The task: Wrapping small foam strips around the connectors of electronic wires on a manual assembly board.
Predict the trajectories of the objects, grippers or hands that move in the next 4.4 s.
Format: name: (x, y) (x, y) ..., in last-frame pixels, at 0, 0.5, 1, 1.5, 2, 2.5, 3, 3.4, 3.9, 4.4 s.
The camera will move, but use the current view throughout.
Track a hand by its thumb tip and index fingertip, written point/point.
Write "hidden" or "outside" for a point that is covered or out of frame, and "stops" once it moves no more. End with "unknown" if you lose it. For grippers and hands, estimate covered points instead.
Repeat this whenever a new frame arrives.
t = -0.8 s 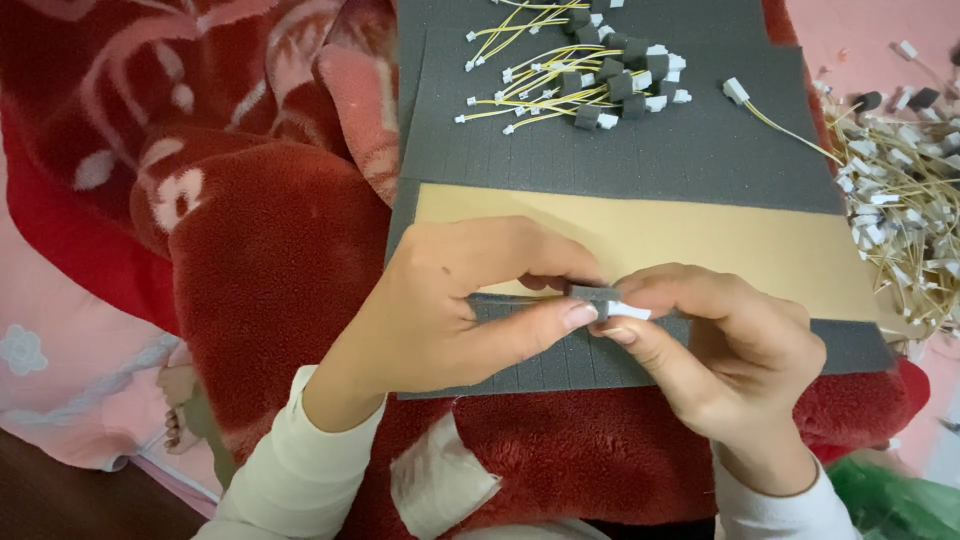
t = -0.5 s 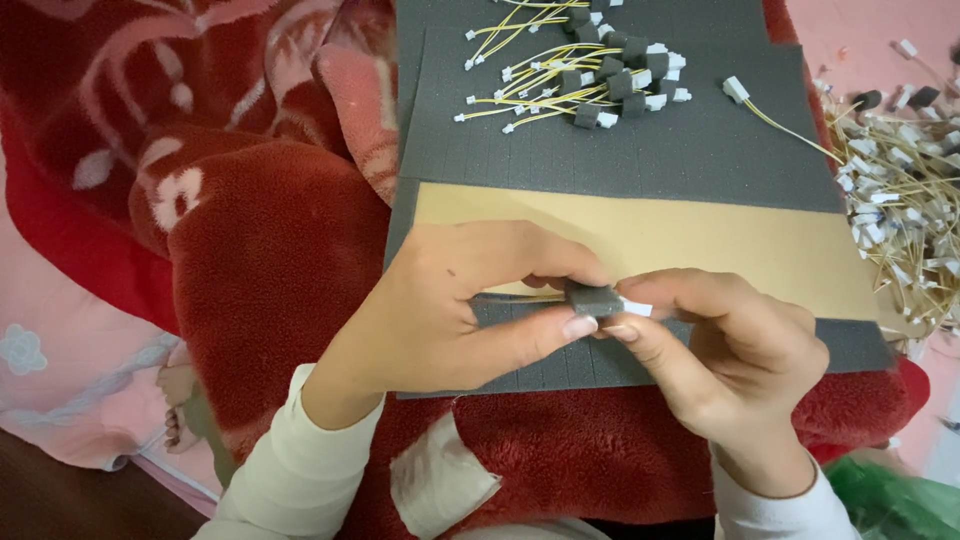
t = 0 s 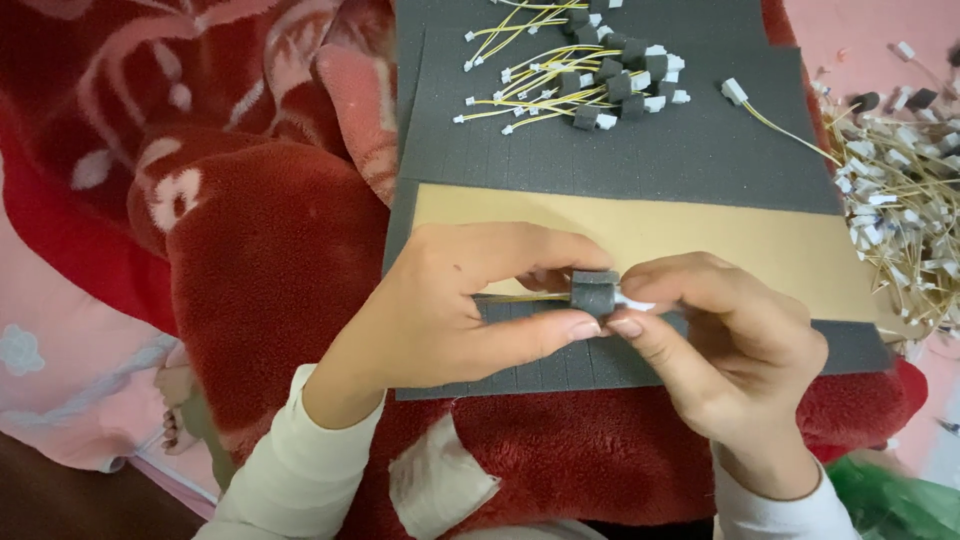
yellow wire with foam-wrapped connector: (588, 295) (595, 302) (587, 330) (627, 217) (580, 107) stops
yellow wire with bare white connector: (775, 127) (775, 127) (775, 127) (775, 127) (752, 110) (737, 99) (560, 202) (553, 225) (607, 79) (552, 157)
small dark gray foam strip: (401, 222) (401, 222) (401, 222) (402, 234) (402, 240) (403, 244) (424, 249) (318, 222) (430, 310) (558, 275)
left hand: (588, 320)/(606, 280) (596, 324)/(603, 284) (590, 339)/(579, 342) (580, 206)/(609, 221) (477, 201)/(483, 161) (419, 287)/(421, 248) (436, 297)/(444, 252) (285, 272)/(309, 216) (408, 311)/(429, 260) (587, 283)/(569, 251)
right hand: (619, 315)/(633, 296) (636, 311)/(651, 291) (615, 340)/(612, 323) (697, 254)/(687, 222) (716, 127)/(721, 106) (730, 94)/(733, 96) (516, 135)/(521, 130) (535, 151)/(532, 147) (703, 86)/(711, 58) (658, 206)/(652, 178)

